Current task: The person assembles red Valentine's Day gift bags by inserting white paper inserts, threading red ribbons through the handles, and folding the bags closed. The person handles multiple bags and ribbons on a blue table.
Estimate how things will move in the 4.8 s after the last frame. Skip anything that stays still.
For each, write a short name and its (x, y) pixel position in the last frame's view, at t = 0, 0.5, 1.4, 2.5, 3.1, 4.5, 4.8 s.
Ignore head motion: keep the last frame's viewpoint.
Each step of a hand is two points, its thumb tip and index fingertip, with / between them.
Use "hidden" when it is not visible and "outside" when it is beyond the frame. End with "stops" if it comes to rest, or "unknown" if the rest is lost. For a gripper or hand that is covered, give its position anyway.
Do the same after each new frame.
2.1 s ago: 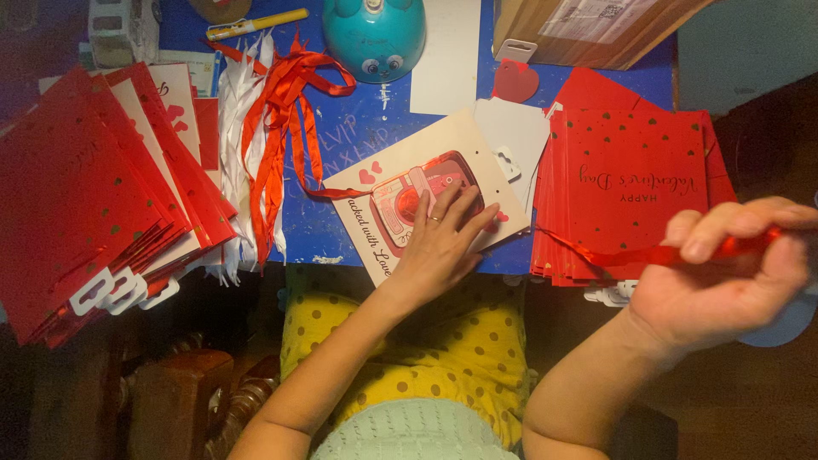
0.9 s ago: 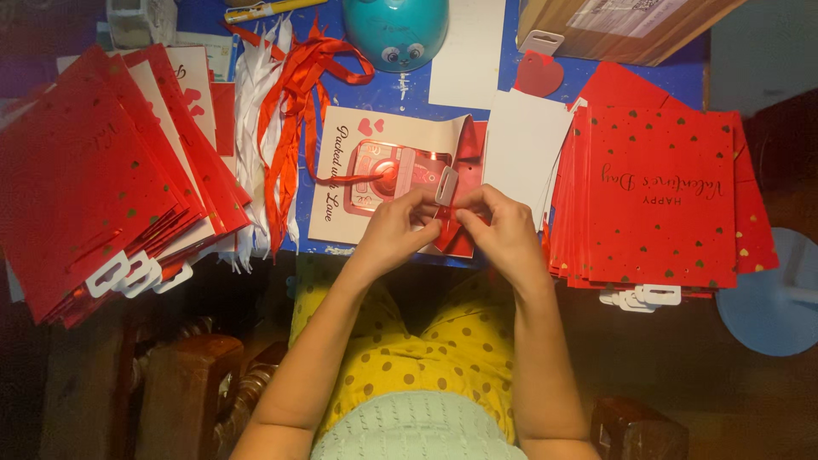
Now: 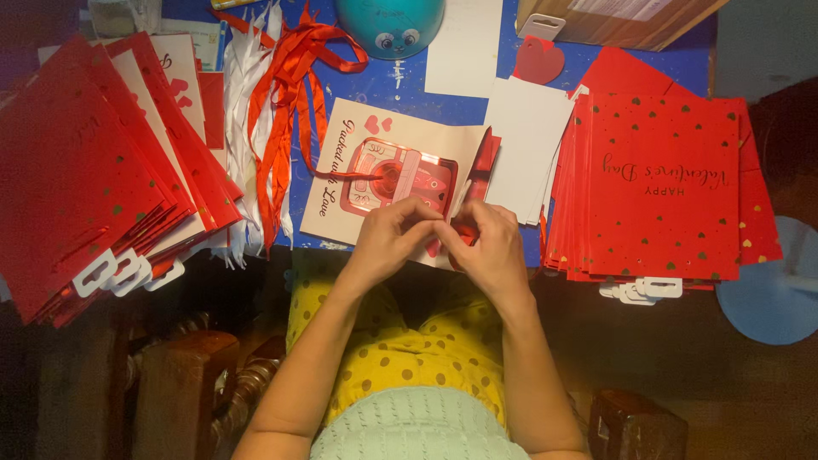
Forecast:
cream 'Packed with Love' gift bag: (396, 181) (392, 183) (375, 181) stops
red satin ribbon: (458, 230) (418, 206) (419, 194) (415, 218) (418, 218) (481, 162) (480, 164)
left hand: (434, 222)/(437, 220) (349, 182)/(352, 181) (381, 161)/(379, 161) (431, 173)/(430, 170) (439, 170)/(436, 170) (443, 202)/(430, 176) (442, 228)/(434, 186)
right hand: (445, 224)/(468, 227) (460, 219)/(492, 176) (450, 225)/(445, 198) (462, 213)/(468, 180) (453, 183)/(466, 170) (515, 156)/(515, 159) (513, 162)/(512, 160)

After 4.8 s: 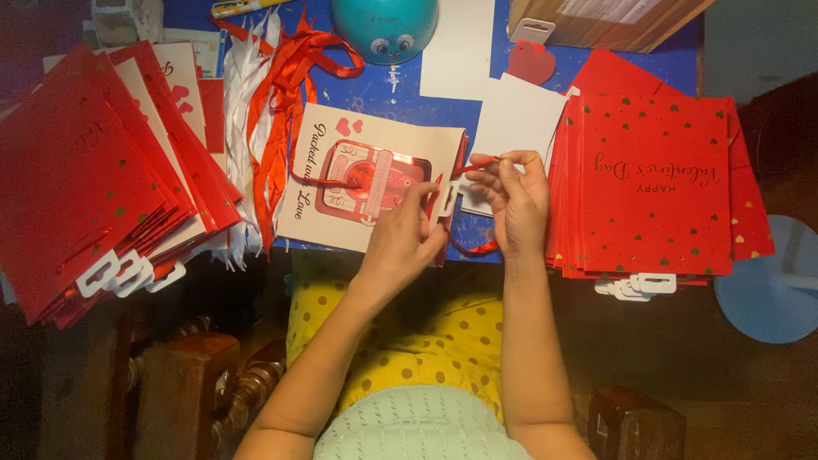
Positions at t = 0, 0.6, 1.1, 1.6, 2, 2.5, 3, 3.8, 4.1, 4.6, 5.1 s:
cream 'Packed with Love' gift bag: (373, 184) (389, 184) (431, 135) (448, 146) (449, 151) (446, 148) (448, 148) (443, 145) stops
red satin ribbon: (476, 165) (441, 191) (483, 213) hidden hidden hidden hidden hidden hidden hidden hidden
red satin ribbon: (290, 166) (290, 166) (290, 166) (303, 162) (343, 140) (369, 152) (370, 145) (502, 230) (499, 230) (413, 254) (472, 166)
bunch of red ribbons: (284, 100) (284, 100) (284, 100) (284, 100) (291, 113) (309, 132) (307, 135) (285, 110) stops
left hand: (440, 228)/(431, 187) (423, 247)/(437, 197) (448, 257)/(451, 234) (347, 208)/(350, 183) (402, 201)/(398, 195) (459, 205)/(459, 196) (459, 204)/(461, 192) (379, 134)/(358, 101) (495, 211)/(512, 221) (380, 310)/(374, 307) (472, 162)/(482, 153)
right hand: (508, 162)/(507, 161) (446, 219)/(437, 226) (508, 186)/(494, 180) (481, 237)/(465, 214) (487, 218)/(487, 202) (496, 190)/(496, 187) (479, 200)/(476, 190) (606, 225)/(589, 220) (533, 232)/(521, 227) (543, 203)/(534, 191) (516, 199)/(526, 180)

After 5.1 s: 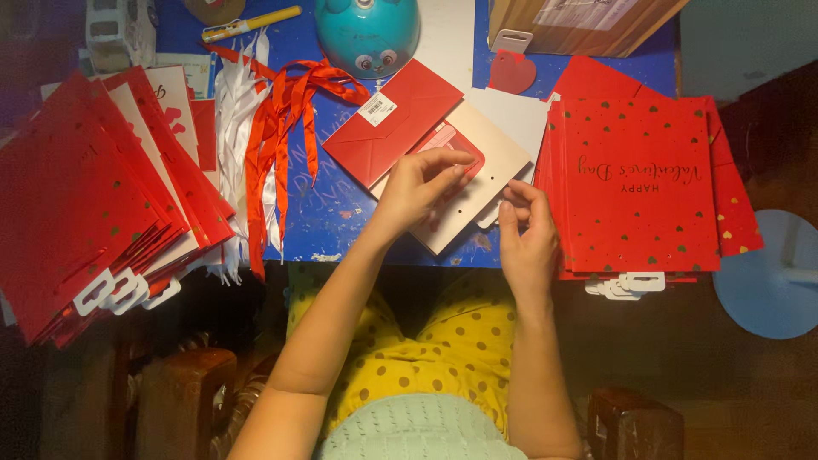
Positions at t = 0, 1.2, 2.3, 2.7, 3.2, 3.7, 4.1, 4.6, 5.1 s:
cream 'Packed with Love' gift bag: (428, 155) (428, 152) (437, 157) (441, 157) (440, 154) (435, 156) (434, 154) (432, 158) (443, 164)
red satin ribbon: (458, 172) hidden (448, 212) (469, 244) (442, 186) (439, 184) (435, 187) (442, 184) (458, 207)
left hand: (459, 168)/(469, 159) (477, 181)/(473, 180) (436, 216)/(447, 197) (433, 316)/(446, 310) (431, 228)/(437, 213) (465, 212)/(468, 196) (463, 224)/(468, 211) (461, 227)/(464, 205) (435, 200)/(450, 188)
right hand: (505, 203)/(514, 184) (490, 188)/(492, 179) (548, 182)/(544, 174) (556, 179)/(550, 171) (527, 216)/(559, 190) (495, 229)/(486, 218) (491, 236)/(483, 225) (477, 237)/(476, 231) (497, 253)/(497, 246)

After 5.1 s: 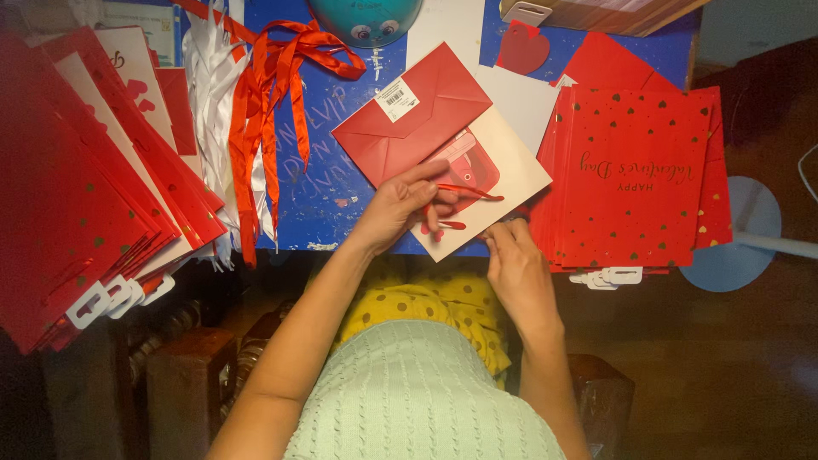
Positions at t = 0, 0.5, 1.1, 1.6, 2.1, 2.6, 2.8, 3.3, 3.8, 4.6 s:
cream 'Packed with Love' gift bag: (441, 149) (442, 151) (444, 148) (439, 148) (438, 151) (448, 156) (452, 167) (458, 197) (446, 237) (432, 230)
red satin ribbon: (454, 193) (470, 202) (484, 202) (475, 200) (478, 203) (485, 194) (491, 215) (450, 189) (448, 197) (440, 251)
left hand: (431, 187)/(446, 171) (461, 204)/(462, 196) (468, 244)/(475, 178) (465, 237)/(454, 179) (464, 231)/(456, 225) (470, 230)/(461, 227) (471, 253)/(463, 256) (427, 239)/(414, 239) (406, 230)/(398, 219) (373, 221)/(384, 202)
right hand: (490, 240)/(490, 233) (506, 265)/(505, 260) (538, 238)/(546, 216) (546, 221)/(545, 224) (515, 219)/(538, 192) (475, 242)/(492, 222) (492, 234)/(498, 233) (484, 229)/(482, 217) (504, 261)/(595, 185) (475, 220)/(477, 187)

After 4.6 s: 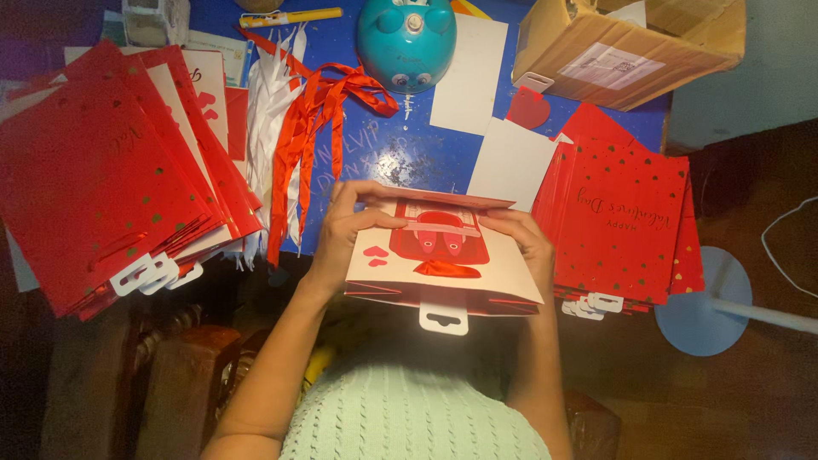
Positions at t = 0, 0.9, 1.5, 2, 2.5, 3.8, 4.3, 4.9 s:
cream 'Packed with Love' gift bag: (442, 249) (419, 222) (397, 216) (246, 182) (126, 114) (110, 157) (102, 167) (102, 167)
red satin ribbon: hidden (460, 176) (455, 189) (332, 198) (202, 163) (143, 223) stops
red Valentine's Day gift bag: (619, 217) (619, 217) (619, 217) (619, 217) (619, 217) (619, 217) (619, 217) (635, 222)
left hand: (390, 236)/(402, 220) (398, 203)/(380, 153) (349, 208)/(351, 159) (274, 198)/(268, 159) (142, 233)/(115, 207) (170, 244)/(158, 219) (289, 234)/(256, 194) (513, 260)/(536, 232)
right hand: (479, 246)/(484, 216) (449, 267)/(439, 269) (509, 219)/(507, 174) (358, 209)/(357, 219) (255, 178)/(248, 195) (252, 220)/(233, 200) (326, 220)/(316, 196) (558, 245)/(573, 229)

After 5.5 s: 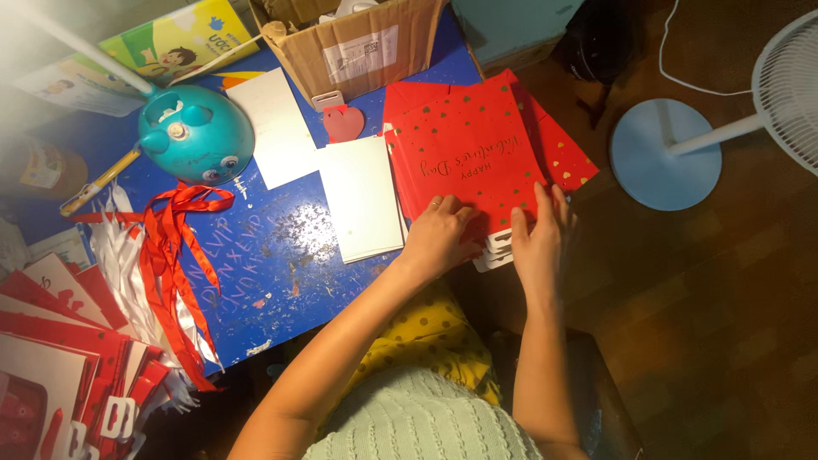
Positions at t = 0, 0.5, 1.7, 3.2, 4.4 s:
red Valentine's Day gift bag: (470, 160) (466, 160) (323, 227) (262, 264) (245, 217)
left hand: (476, 253)/(476, 208) (477, 222)/(474, 207) (354, 283)/(331, 265) (218, 242)/(219, 235) (356, 270)/(353, 257)
right hand: (515, 210)/(540, 183) (529, 218)/(526, 207) (350, 189)/(326, 191) (288, 310)/(275, 287) (378, 191)/(365, 169)

